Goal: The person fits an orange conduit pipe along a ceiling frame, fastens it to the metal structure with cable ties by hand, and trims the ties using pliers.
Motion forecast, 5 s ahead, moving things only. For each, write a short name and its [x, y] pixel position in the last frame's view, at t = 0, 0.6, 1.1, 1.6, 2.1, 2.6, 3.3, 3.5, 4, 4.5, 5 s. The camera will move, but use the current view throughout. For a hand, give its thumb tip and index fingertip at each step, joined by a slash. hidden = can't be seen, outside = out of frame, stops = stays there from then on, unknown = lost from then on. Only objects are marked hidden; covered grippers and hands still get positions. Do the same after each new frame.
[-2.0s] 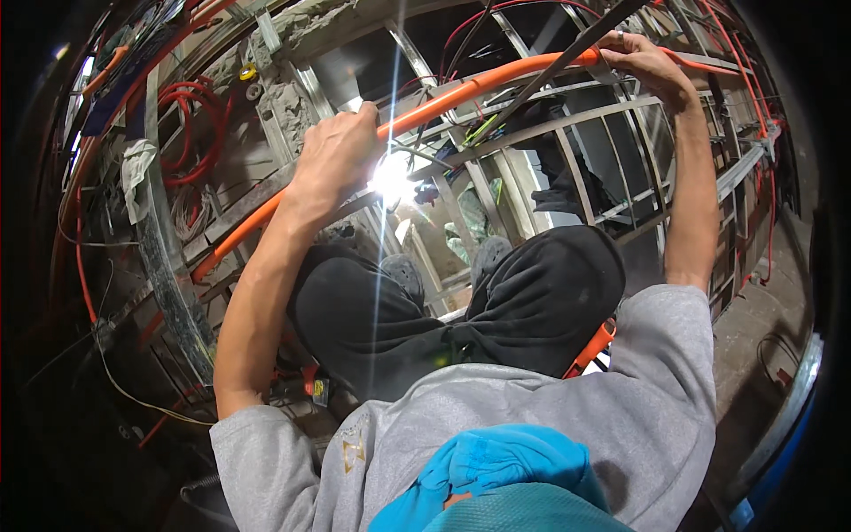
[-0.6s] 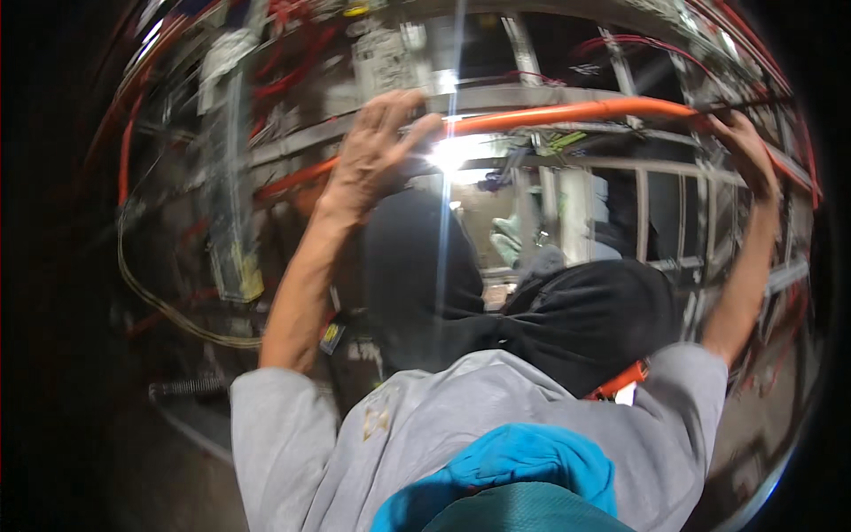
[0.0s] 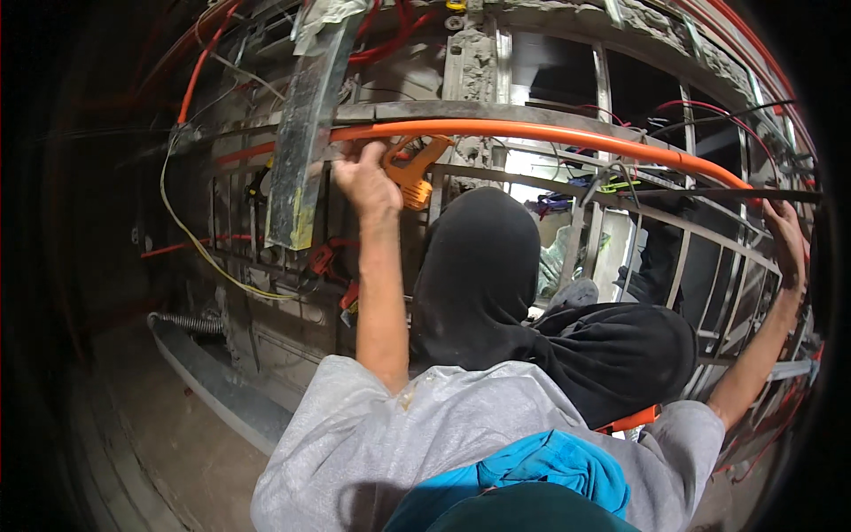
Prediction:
orange conduit pipe: [476, 128] [575, 133] [561, 136] [526, 131] [460, 129] [566, 137] [559, 135] [558, 135] [565, 136] [559, 134] [555, 135]
left hand: [378, 143]/[353, 136] [310, 140]/[315, 132] [311, 146]/[317, 137] [320, 144]/[321, 136] [336, 140]/[322, 136] [313, 149]/[319, 137] [319, 147]/[319, 136] [315, 152]/[319, 139] [313, 154]/[314, 139] [312, 154]/[316, 139] [319, 149]/[323, 136]

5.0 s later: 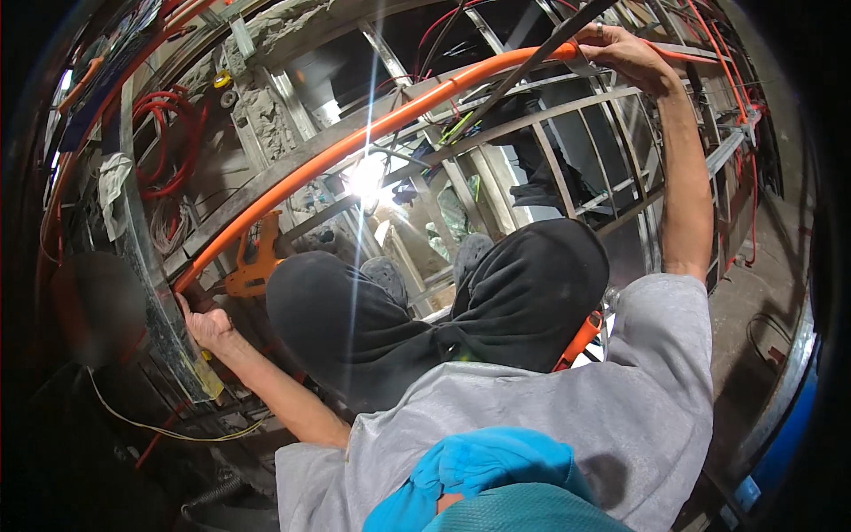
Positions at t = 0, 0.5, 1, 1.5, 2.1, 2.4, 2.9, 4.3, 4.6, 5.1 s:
orange conduit pipe: [339, 150] [303, 174] [289, 188] [336, 152] [350, 142] [342, 149] [297, 181] [324, 161] [351, 140] [312, 169]
right hand: [580, 50]/[569, 43] [582, 46]/[576, 46] [581, 46]/[574, 48] [556, 42]/[554, 47] [573, 46]/[570, 49] [578, 48]/[568, 42] [581, 53]/[569, 47] [581, 50]/[580, 50] [581, 46]/[586, 54] [619, 77]/[616, 82]

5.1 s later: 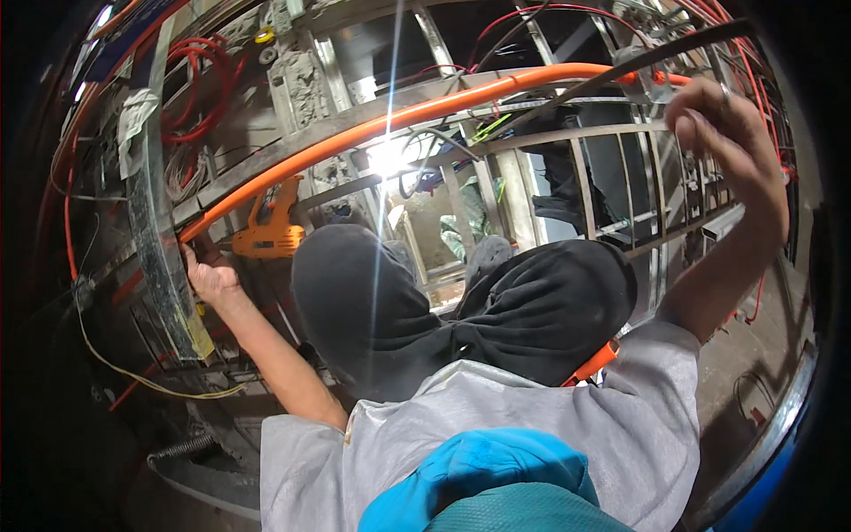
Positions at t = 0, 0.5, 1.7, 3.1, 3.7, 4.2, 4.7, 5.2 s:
orange conduit pipe: [346, 138] [334, 141] [318, 154] [341, 96] [293, 87] [294, 92] [300, 90] [343, 110]
left hand: [183, 246]/[181, 233] [185, 233]/[190, 222] [188, 240]/[194, 223] [320, 224]/[323, 226] [320, 211]/[322, 214] [321, 205]/[323, 208] [323, 204]/[325, 207] [315, 211]/[317, 215]
right hand: [680, 117]/[674, 121] [402, 90]/[381, 64] [366, 131]/[352, 101] [426, 101]/[392, 79] [425, 110]/[405, 71] [418, 115]/[405, 73] [420, 118]/[405, 73] [416, 114]/[387, 82]

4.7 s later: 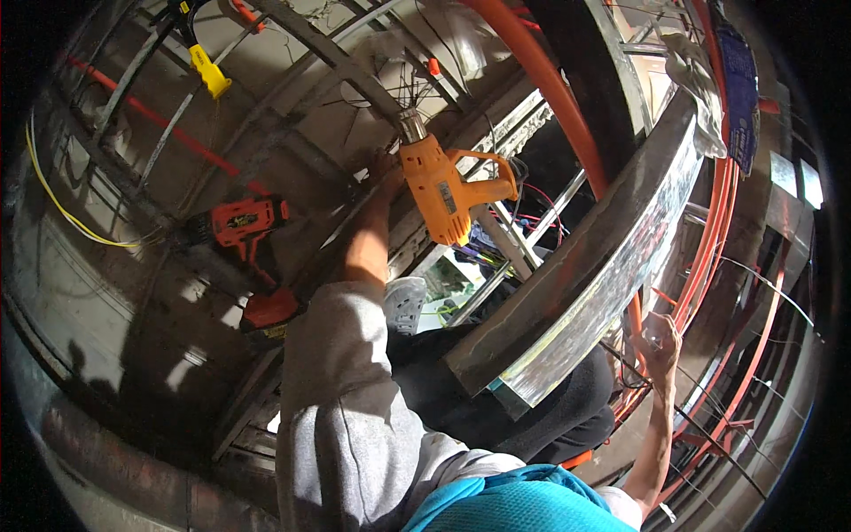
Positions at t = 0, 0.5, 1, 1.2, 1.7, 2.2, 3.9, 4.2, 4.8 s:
orange conduit pipe: [597, 180] [616, 262] [616, 251] [614, 262] [637, 298] [634, 300] [640, 309] [638, 306] [635, 304]
black cable tie: hidden hidden hidden hidden [327, 339] outside [633, 140] [604, 160] [612, 151]
black cable tie: hidden hidden hidden hidden [315, 330] outside [591, 93] [591, 88] [593, 82]
left hand: [402, 163]/[393, 164] [397, 163]/[388, 164] [367, 204]/[357, 200] [358, 211]/[349, 203] [341, 339]/[329, 323] outside [574, 204]/[534, 190] [563, 200]/[527, 198] [566, 195]/[534, 192]
right hand: [633, 338]/[649, 317] [632, 332]/[646, 311] [628, 328]/[641, 309] stops

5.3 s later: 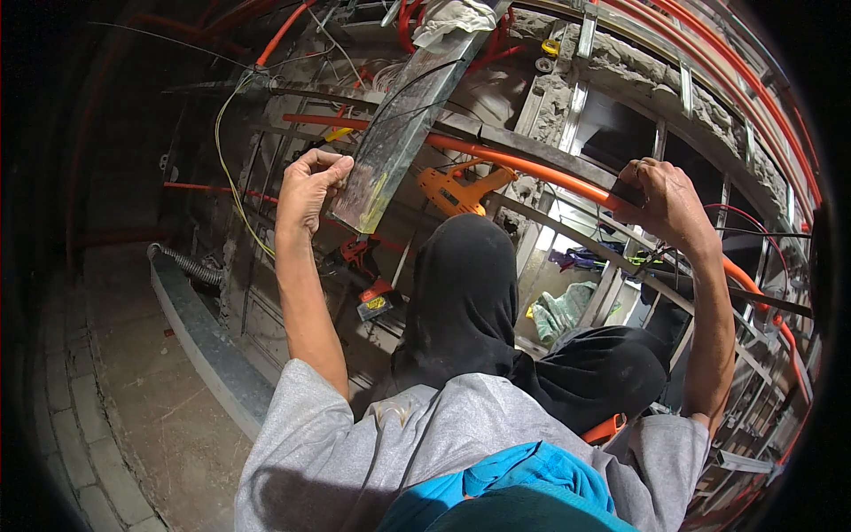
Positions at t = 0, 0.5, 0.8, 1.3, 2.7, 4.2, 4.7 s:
orange conduit pipe: [539, 172] [586, 185] [604, 196] [530, 167] [530, 167] [613, 198] [613, 197]
black cable tie: [391, 117] [484, 134] [543, 151] [630, 187] [608, 266] [656, 249] [656, 245]
black cable tie: [398, 96] [418, 96] [435, 97] [478, 101] stops
left hand: [353, 156]/[345, 161] [299, 128]/[298, 128] [492, 107]/[488, 107] [615, 187]/[613, 178] [607, 201]/[613, 190] [608, 201]/[626, 168] [609, 207]/[618, 173]
right hand: [627, 219]/[637, 193] [621, 204]/[639, 184] [614, 213]/[628, 193] [620, 203]/[629, 176] [642, 192]/[637, 166] [650, 266]/[673, 238] [659, 191]/[667, 229]

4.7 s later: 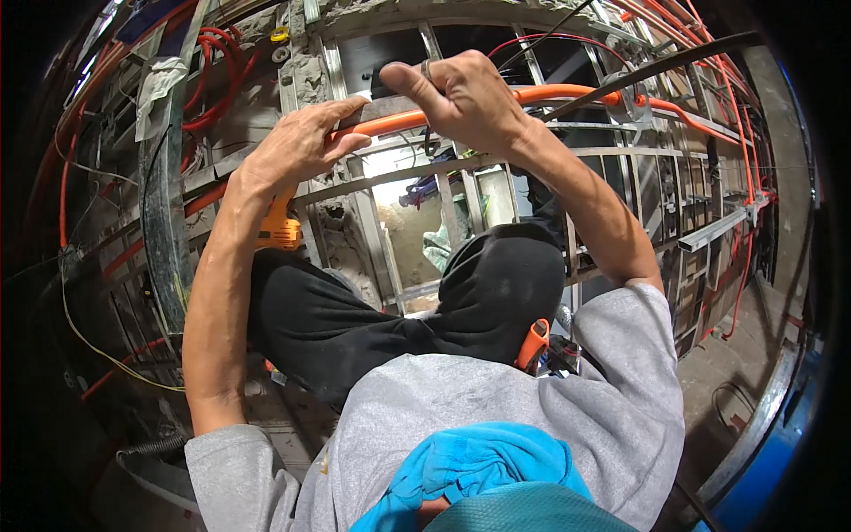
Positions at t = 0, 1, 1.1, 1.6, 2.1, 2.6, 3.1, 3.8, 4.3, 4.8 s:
black cable tie: [428, 137] hidden hidden [319, 215] [356, 246] [386, 271] [408, 289] [404, 240] [384, 194] [365, 165]
right hand: [384, 89]/[435, 113] [475, 54]/[463, 76] [527, 79]/[504, 88] [371, 215]/[357, 198] [601, 217]/[585, 197] [651, 120]/[632, 114] [379, 229]/[368, 224] [395, 163]/[390, 159] [386, 129]/[387, 122] [389, 110]/[386, 102]

